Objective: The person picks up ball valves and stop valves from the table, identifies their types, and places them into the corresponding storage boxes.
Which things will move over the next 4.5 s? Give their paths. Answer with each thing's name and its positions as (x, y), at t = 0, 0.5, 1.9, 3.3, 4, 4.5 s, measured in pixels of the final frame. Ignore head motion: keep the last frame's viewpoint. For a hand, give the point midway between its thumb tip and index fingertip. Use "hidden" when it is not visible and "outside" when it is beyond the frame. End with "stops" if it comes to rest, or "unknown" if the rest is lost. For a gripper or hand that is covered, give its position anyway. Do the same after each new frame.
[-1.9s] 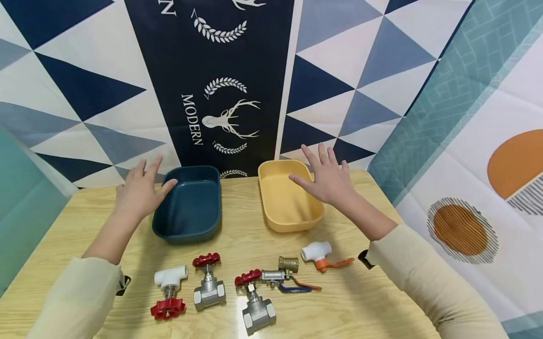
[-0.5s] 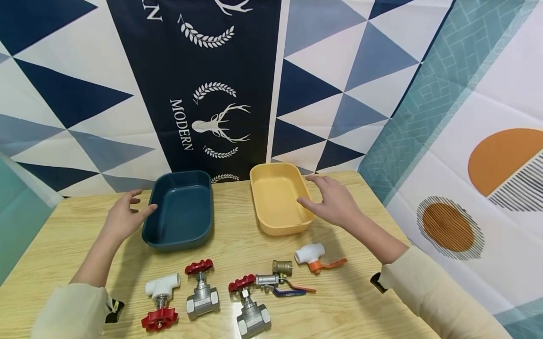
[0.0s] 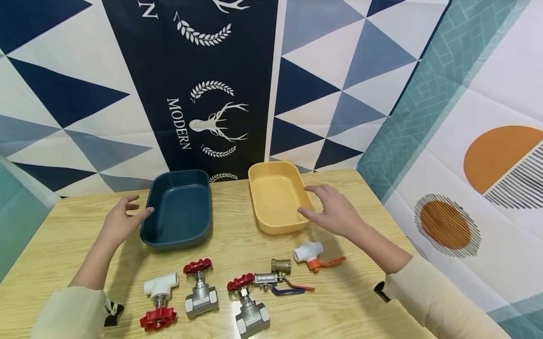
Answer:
left hand: (153, 200) (154, 204) (156, 209) stops
right hand: (311, 199) (310, 210) (284, 228) (305, 234) (312, 240) (312, 245)

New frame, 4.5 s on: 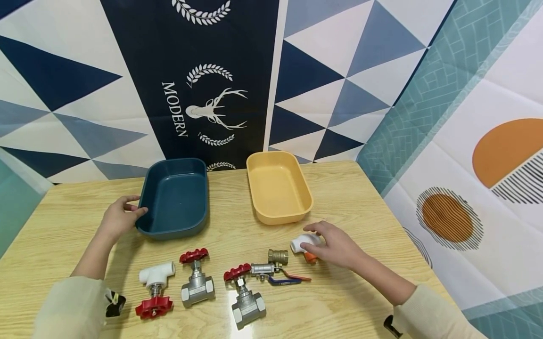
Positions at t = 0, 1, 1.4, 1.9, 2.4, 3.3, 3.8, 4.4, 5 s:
white plastic ball valve with orange lever: (309, 248) (307, 246) (306, 247) (306, 247) (307, 245) (299, 241) (286, 235) (277, 229) (269, 222)
right hand: (312, 238) (311, 245) (310, 246) (309, 247) (308, 245) (299, 241) (287, 236) (278, 231) (271, 224)

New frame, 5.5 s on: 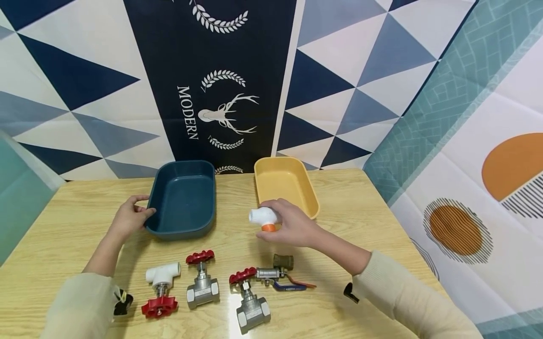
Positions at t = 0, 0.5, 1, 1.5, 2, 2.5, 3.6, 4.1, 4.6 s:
white plastic ball valve with orange lever: (266, 219) (256, 214) (247, 209) (243, 207) (237, 205) (231, 200) (223, 192) (221, 191) (218, 190)
right hand: (268, 222) (256, 215) (248, 211) (243, 209) (237, 207) (232, 201) (224, 193) (222, 191) (220, 190)

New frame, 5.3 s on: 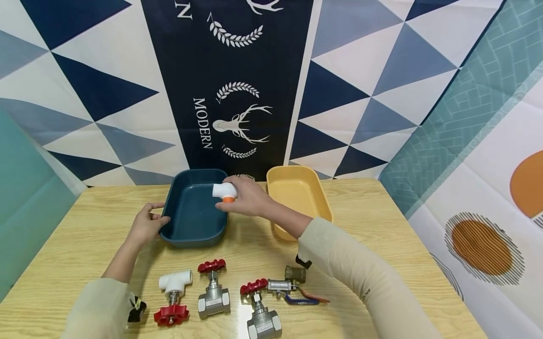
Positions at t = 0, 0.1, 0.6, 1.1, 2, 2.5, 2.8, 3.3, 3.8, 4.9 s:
white plastic ball valve with orange lever: (227, 193) (228, 192) (225, 191) (223, 190) (216, 186) (211, 185) (207, 184) (203, 183) (198, 183) (190, 184)
right hand: (230, 195) (230, 194) (228, 193) (225, 191) (218, 187) (214, 186) (210, 185) (206, 184) (202, 183) (194, 185)

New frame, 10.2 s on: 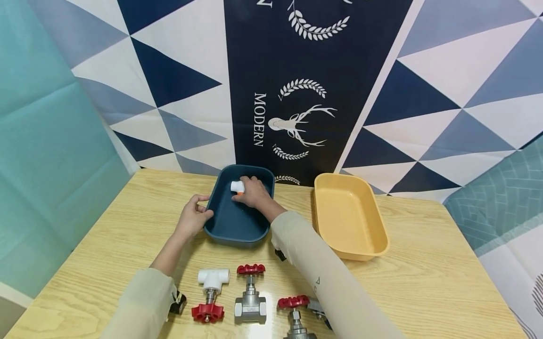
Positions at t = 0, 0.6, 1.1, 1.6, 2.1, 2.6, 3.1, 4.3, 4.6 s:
right hand: (245, 188) (246, 186) (247, 180) (257, 183) (269, 190) (278, 198) (289, 205) (321, 221) (329, 227)

